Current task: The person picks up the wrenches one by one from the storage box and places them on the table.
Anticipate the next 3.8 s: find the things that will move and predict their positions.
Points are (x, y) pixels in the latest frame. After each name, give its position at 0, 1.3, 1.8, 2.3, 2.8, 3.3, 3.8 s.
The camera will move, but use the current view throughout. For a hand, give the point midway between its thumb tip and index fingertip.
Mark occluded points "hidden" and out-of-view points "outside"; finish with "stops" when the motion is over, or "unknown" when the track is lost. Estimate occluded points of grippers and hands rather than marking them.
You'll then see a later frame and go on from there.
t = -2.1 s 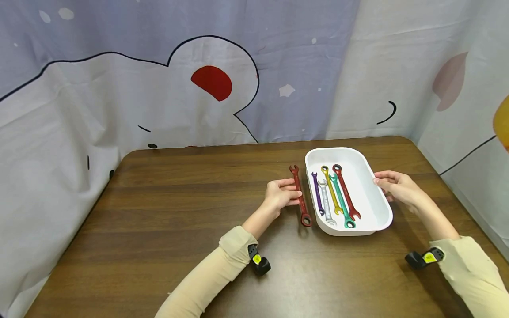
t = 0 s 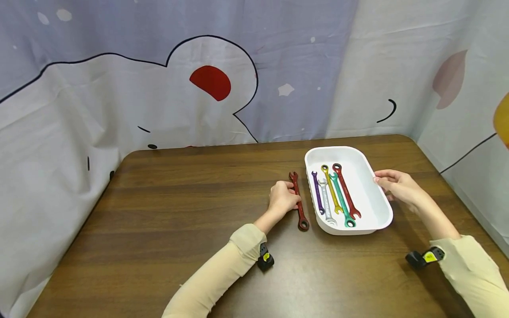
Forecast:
left hand: (293, 190) (296, 195) (295, 193) (294, 190) (296, 188) (302, 183) (313, 181)

